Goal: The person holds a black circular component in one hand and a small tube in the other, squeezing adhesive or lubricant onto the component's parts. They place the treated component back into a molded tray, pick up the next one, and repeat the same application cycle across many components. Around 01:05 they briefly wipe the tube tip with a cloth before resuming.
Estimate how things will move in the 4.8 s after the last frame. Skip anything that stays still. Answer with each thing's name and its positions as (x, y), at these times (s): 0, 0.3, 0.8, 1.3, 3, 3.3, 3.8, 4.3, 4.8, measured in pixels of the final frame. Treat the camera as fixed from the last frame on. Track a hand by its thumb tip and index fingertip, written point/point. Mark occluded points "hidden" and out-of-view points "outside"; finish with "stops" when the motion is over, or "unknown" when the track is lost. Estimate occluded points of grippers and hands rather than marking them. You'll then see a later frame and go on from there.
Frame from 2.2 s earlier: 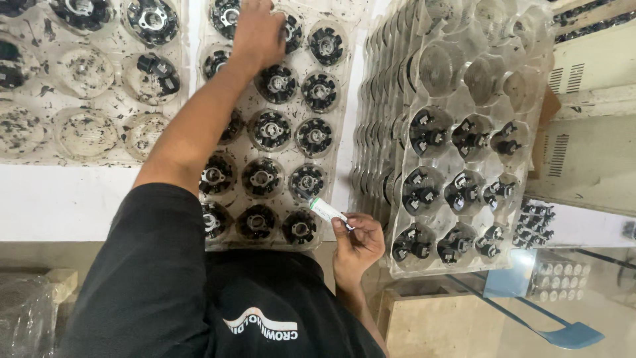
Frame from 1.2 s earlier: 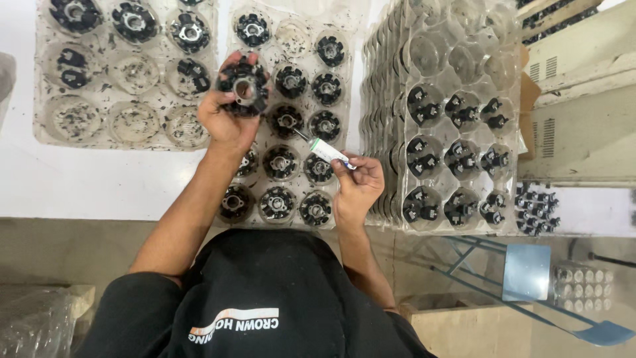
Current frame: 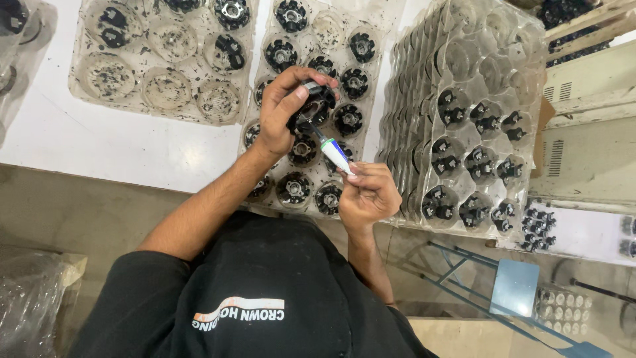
white adhesive tube with nozzle: (335, 154) (335, 155) (337, 157) (344, 156) (357, 188) (370, 187) (386, 155) (344, 148) (338, 159)
black ring-shaped stator: (311, 106) (310, 106) (303, 112) (304, 118) (329, 33) stops
black ring-shaped stator: (362, 47) (362, 47) (362, 47) (362, 47) (362, 47) (367, 48) (353, 98) (314, 91) (316, 97)
left hand: (303, 91)/(320, 84) (299, 88)/(318, 80) (277, 92)/(301, 83) (280, 99)/(303, 97) unknown
right hand: (346, 165)/(355, 178) (350, 167)/(357, 179) (342, 170)/(360, 178) (351, 168)/(370, 178) (359, 199)/(372, 200) (374, 198)/(387, 201) (388, 167)/(403, 173) (351, 162)/(369, 170) (352, 173)/(361, 186)

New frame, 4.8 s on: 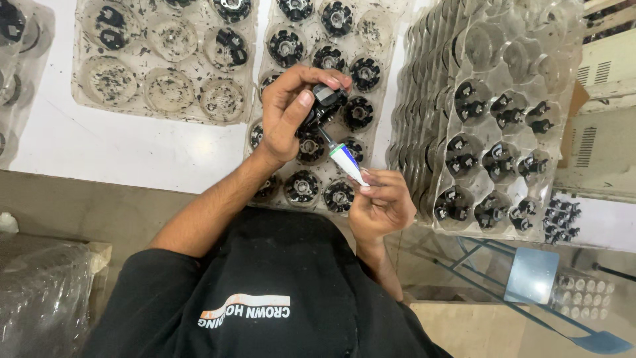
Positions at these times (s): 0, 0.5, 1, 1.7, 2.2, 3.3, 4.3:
white adhesive tube with nozzle: (346, 162) (347, 162) (349, 164) (356, 158) (359, 153) (385, 197) (315, 166)
black ring-shaped stator: (318, 107) (318, 109) (310, 111) (313, 117) (320, 112) (384, 31) (371, 33)
stained clear molded tray: (171, 40) (171, 40) (171, 40) (171, 40) (171, 40) (171, 40) (170, 70)
left hand: (307, 96)/(331, 84) (306, 95)/(330, 86) (282, 91)/(311, 77) (287, 95)/(314, 94) (293, 91)/(321, 91) (373, 14)/outside (159, 94)/(132, 97)
right hand: (361, 176)/(370, 190) (360, 175)/(370, 191) (359, 176)/(372, 190) (363, 168)/(377, 185) (364, 165)/(381, 177) (394, 207)/(409, 209) (315, 188)/(305, 166)

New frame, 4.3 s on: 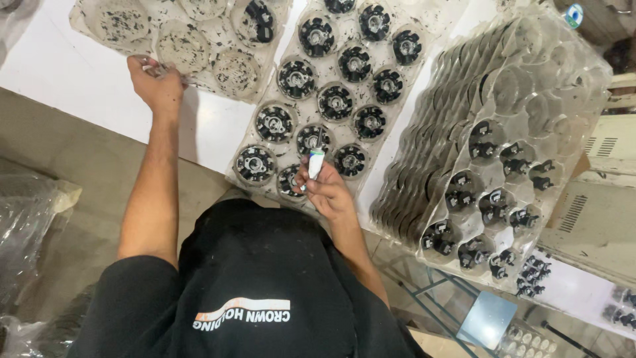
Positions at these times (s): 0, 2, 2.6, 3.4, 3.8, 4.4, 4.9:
white adhesive tube with nozzle: (315, 163) hidden hidden (372, 124) (339, 150) (302, 135) (339, 148)
stained clear molded tray: (191, 25) (263, 95) (329, 117) (332, 120) (328, 120) stops
left hand: (173, 47)/(144, 42) (161, 201)/(116, 172) (276, 203)/(250, 182) (223, 144)/(205, 127) (233, 148)/(229, 134) (274, 130)/(269, 118) (272, 138)/(264, 120)

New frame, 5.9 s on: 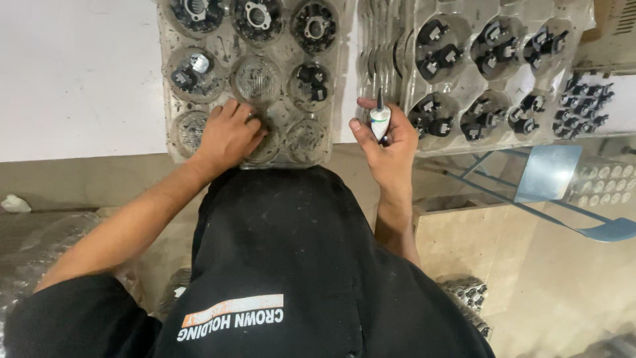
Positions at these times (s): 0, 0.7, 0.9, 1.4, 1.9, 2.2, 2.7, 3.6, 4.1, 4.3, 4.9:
white adhesive tube with nozzle: (380, 121) (400, 125) (413, 114) (423, 113) (395, 61) (386, 72) (356, 74) (332, 77) (345, 72) (343, 73) (336, 73)
stained clear molded tray: (256, 55) (257, 28) stops
small black coil: (306, 75) (311, 75) (317, 67) (306, 61) (346, 50) (336, 49) (295, 44) (265, 41) (289, 58) (285, 64) (281, 66)
left hand: (261, 132)/(255, 126) (297, 78)/(302, 65) (300, 69)/(307, 54) (295, 66)/(293, 37) (331, 60)/(326, 14) (324, 57)/(316, 7) (297, 52)/(290, 0) (286, 47)/(274, 2) (289, 55)/(299, 33) (284, 58)/(302, 46) (276, 57)/(297, 45)
right hand: (354, 122)/(363, 103) (383, 139)/(387, 108) (396, 126)/(399, 95) (409, 122)/(415, 87) (395, 79)/(420, 65) (396, 84)/(416, 83) (367, 83)/(383, 84) (345, 85)/(359, 91) (361, 83)/(372, 88) (359, 83)/(370, 89) (354, 84)/(370, 85)

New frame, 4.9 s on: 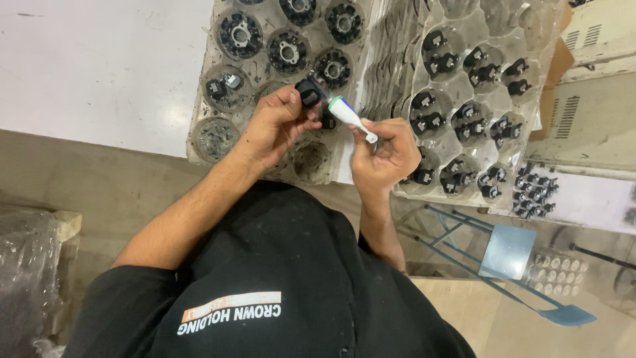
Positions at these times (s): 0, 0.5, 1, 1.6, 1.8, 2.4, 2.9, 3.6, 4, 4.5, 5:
white adhesive tube with nozzle: (346, 113) (409, 138) (407, 150) (399, 140) (373, 131) (356, 131) (354, 131) (367, 133) (361, 136) (359, 139) (406, 163)
small black coil: (308, 93) (308, 111) hidden hidden hidden hidden hidden hidden hidden hidden hidden
small black coil: (328, 110) (328, 110) (329, 112) (330, 100) (322, 99) (320, 87) (321, 87) (329, 102) (329, 110) (326, 112) (324, 125)
left hand: (298, 92)/(316, 88) (305, 120)/(301, 103) (315, 121)/(325, 111) (326, 113)/(316, 93) (321, 114)/(311, 81) (315, 106)/(321, 69) (318, 107)/(322, 72) (321, 111)/(328, 90) (319, 114)/(331, 102) (310, 110)/(332, 107) (312, 131)/(323, 118)
right hand: (359, 126)/(372, 128) (413, 149)/(431, 156) (410, 161)/(426, 169) (402, 152)/(415, 149) (378, 143)/(395, 144) (362, 144)/(377, 145) (364, 143)/(375, 144) (371, 143)/(389, 149) (367, 147)/(383, 152) (366, 150)/(381, 154) (406, 171)/(424, 180)

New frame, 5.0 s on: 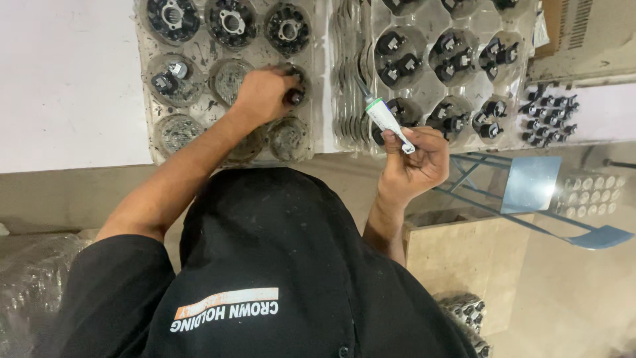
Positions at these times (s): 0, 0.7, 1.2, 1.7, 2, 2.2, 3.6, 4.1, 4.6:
white adhesive tube with nozzle: (386, 120) (378, 125) (373, 119) (343, 120) (339, 118) (337, 119) (348, 117) (343, 119) (407, 135)
small black coil: hidden hidden (308, 78) (299, 72) (297, 76) (298, 78) (309, 93) (306, 96) (290, 74)
left hand: (288, 104)/(296, 87) (290, 79)/(294, 49) (314, 97)/(302, 45) (303, 90)/(300, 51) (300, 94)/(300, 57) (302, 96)/(300, 59) (301, 98)/(314, 84) (292, 95)/(316, 90) (295, 84)/(281, 70)
right hand: (387, 130)/(408, 136) (382, 137)/(401, 141) (379, 129)/(399, 123) (347, 130)/(364, 134) (350, 127)/(362, 128) (351, 127)/(360, 130) (356, 125)/(371, 129) (354, 129)/(367, 130) (411, 146)/(430, 149)

